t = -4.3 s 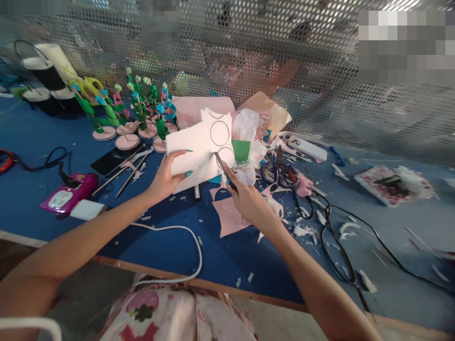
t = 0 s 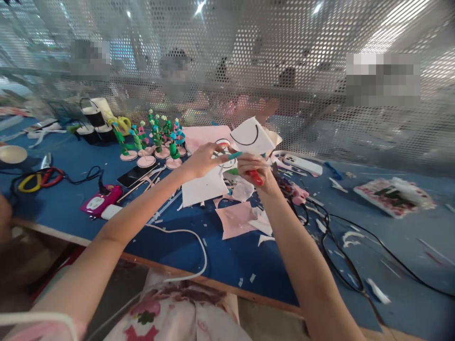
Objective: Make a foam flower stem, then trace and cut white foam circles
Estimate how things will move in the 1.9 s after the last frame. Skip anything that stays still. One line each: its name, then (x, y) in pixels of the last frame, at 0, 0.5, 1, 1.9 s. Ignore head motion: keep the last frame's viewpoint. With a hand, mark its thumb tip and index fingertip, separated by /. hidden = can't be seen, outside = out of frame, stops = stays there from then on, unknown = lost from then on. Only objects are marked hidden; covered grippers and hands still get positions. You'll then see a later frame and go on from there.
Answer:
red-handled scissors: (255, 174) (257, 171) (255, 146) (273, 134)
small white foam piece with one circle: (250, 137) (245, 143) (234, 151) (229, 143)
left hand: (229, 156)/(225, 153) (222, 144)/(218, 150) (206, 167)/(219, 145) (228, 155)/(224, 126)
right hand: (244, 158)/(253, 157) (243, 151)/(247, 153) (236, 152)/(247, 152) (244, 139)/(250, 145)

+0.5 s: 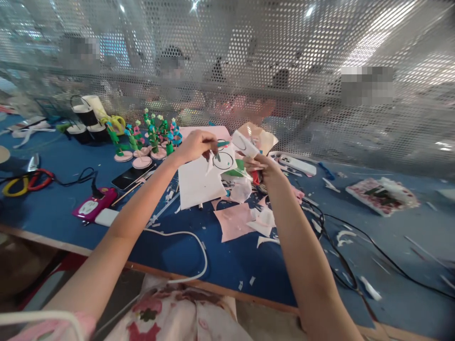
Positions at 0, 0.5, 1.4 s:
red-handled scissors: (255, 172) (254, 148) (272, 137)
small white foam piece with one circle: (244, 145) (232, 152) (228, 145)
left hand: (221, 146)/(217, 152) (205, 169)/(217, 146) (228, 158)/(223, 127)
right hand: (242, 153)/(245, 155) (235, 154)/(245, 154) (243, 141)/(249, 147)

